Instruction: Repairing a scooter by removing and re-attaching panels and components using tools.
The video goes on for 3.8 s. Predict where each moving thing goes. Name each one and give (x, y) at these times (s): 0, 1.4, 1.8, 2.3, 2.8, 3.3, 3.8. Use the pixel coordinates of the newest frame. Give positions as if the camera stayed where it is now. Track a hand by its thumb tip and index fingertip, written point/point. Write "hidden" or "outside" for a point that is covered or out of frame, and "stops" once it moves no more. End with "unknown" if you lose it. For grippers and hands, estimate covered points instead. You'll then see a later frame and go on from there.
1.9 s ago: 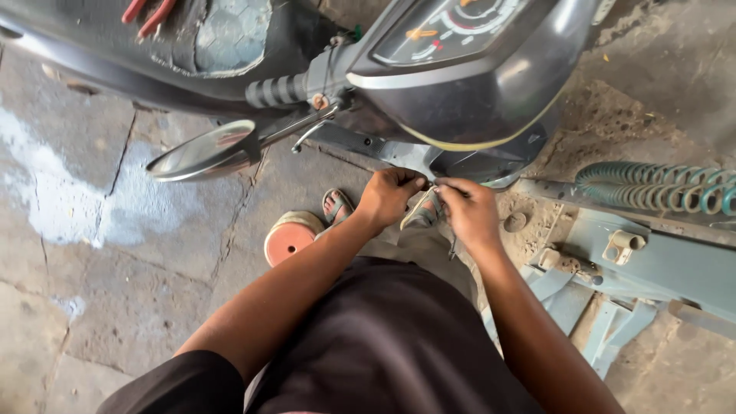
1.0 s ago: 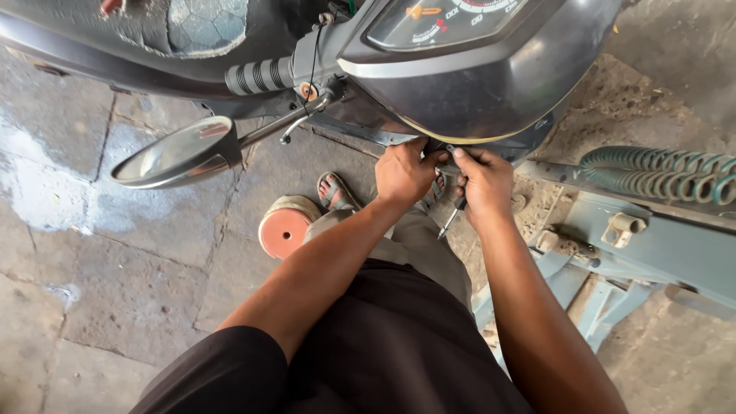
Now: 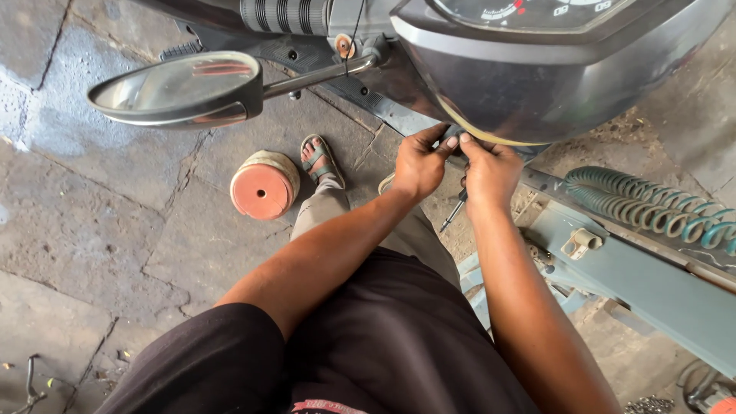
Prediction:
black-handled screwdriver: (462, 199) (477, 205) (490, 252) (480, 211) (487, 171) (485, 168) (484, 164)
right hand: (465, 133)/(465, 138) (468, 144)/(475, 156) (491, 205)/(487, 197) (471, 165)/(472, 155) (464, 151)/(471, 146) (459, 149)/(467, 144) (458, 146)/(465, 145)

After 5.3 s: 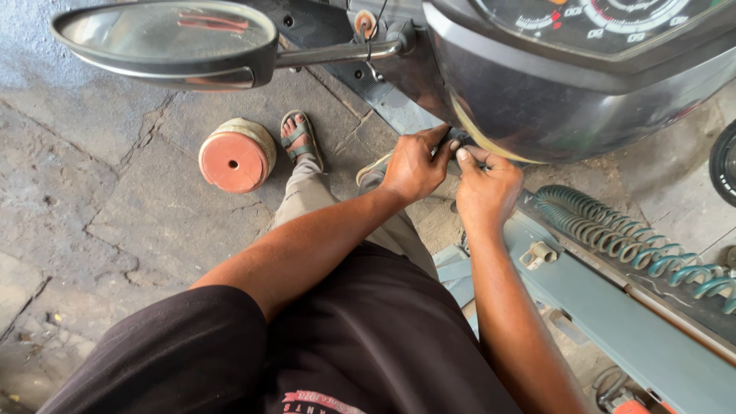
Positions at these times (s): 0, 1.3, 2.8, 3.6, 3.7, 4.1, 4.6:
black-handled screwdriver: hidden hidden (487, 198) (477, 182) (477, 183) (479, 191) (481, 184)
left hand: (453, 144)/(447, 127) (457, 141)/(464, 149) (458, 143)/(461, 149) (458, 146)/(458, 148) (457, 147)/(457, 150) (455, 151)/(458, 157) (456, 153)/(461, 155)
right hand: (460, 150)/(466, 149) (462, 155)/(471, 151) (487, 210)/(496, 196) (471, 210)/(482, 183) (472, 207)/(482, 184) (478, 201)/(484, 184) (480, 190)/(487, 177)

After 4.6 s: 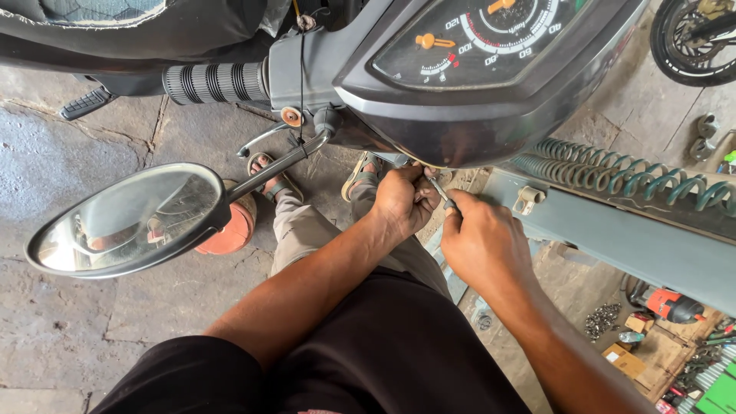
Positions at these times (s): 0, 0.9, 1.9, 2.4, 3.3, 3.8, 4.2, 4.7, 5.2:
black-handled screwdriver: (449, 201) (453, 205) (450, 201) (447, 200) (452, 195) (445, 188) (453, 192) (441, 186) (457, 195)
right hand: (450, 209)/(452, 191) (461, 201)/(451, 195) (457, 201)/(456, 207) (449, 219)/(453, 195) (457, 189)/(453, 197) (462, 217)/(457, 182) (456, 198)/(452, 194) (460, 219)/(454, 184) (454, 199)/(459, 188)

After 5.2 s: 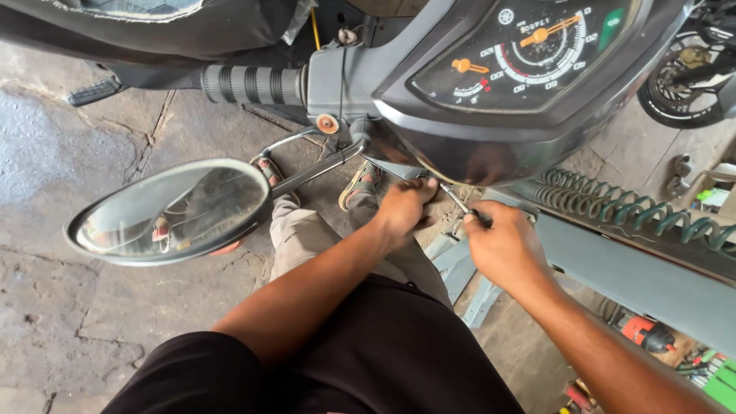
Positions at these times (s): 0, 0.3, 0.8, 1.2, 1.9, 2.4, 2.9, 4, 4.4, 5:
black-handled screwdriver: (469, 213) (467, 212) (470, 209) (474, 208) (453, 203) (460, 206) (456, 210) (454, 213) (458, 210) (461, 205)
left hand: (433, 182)/(432, 189) (439, 192)/(414, 170) (440, 184)/(425, 170) (429, 185)/(404, 170) (432, 175)/(442, 178) (434, 175)/(444, 176) (433, 175)/(441, 179) stops
right hand: (467, 216)/(470, 206) (466, 221)/(473, 217) (466, 211)/(471, 201) (465, 218)/(475, 205) (459, 221)/(463, 217) (457, 216)/(451, 215) (457, 229)/(464, 204) (454, 224)/(454, 207) (459, 213)/(456, 204) (465, 203)/(456, 202)

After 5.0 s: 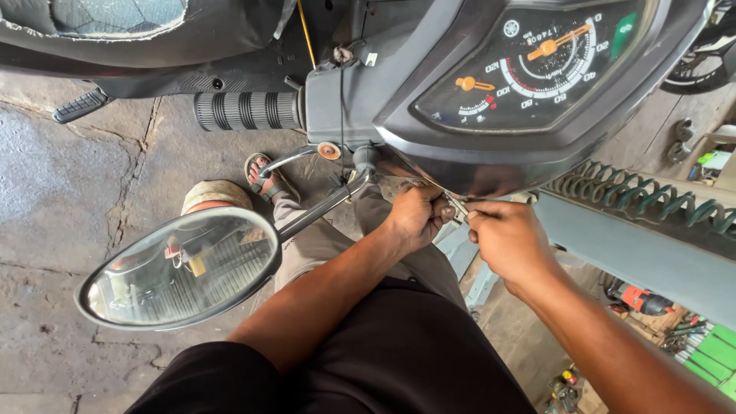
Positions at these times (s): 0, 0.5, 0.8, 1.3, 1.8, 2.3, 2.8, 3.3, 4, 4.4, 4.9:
right hand: (471, 214)/(462, 211) (476, 239)/(478, 207) (473, 233)/(471, 213) (474, 211)/(472, 202) (479, 238)/(478, 213) (470, 213)/(467, 204) (468, 235)/(476, 211) (471, 231)/(474, 209) (465, 237)/(475, 213) (474, 232)/(475, 213) (468, 217)/(466, 209)

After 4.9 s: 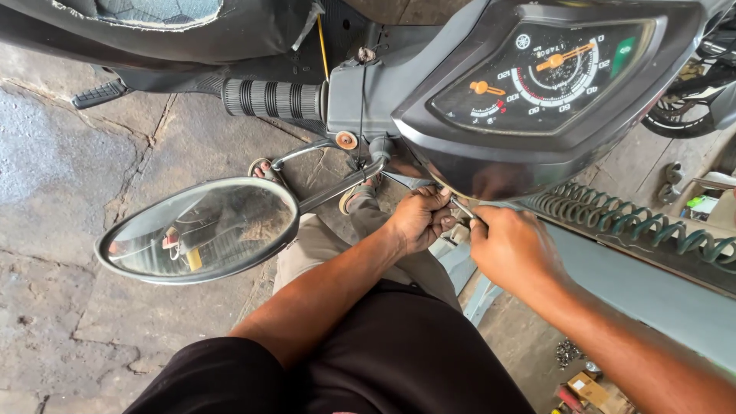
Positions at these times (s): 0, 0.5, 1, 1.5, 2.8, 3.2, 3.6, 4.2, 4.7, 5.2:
right hand: (472, 222)/(470, 215) (485, 220)/(478, 223) (482, 240)/(479, 212) (488, 222)/(484, 227) (488, 247)/(485, 212) (474, 226)/(474, 208) (485, 214)/(483, 219) (478, 226)/(483, 211) (487, 214)/(484, 218) (488, 237)/(489, 214)

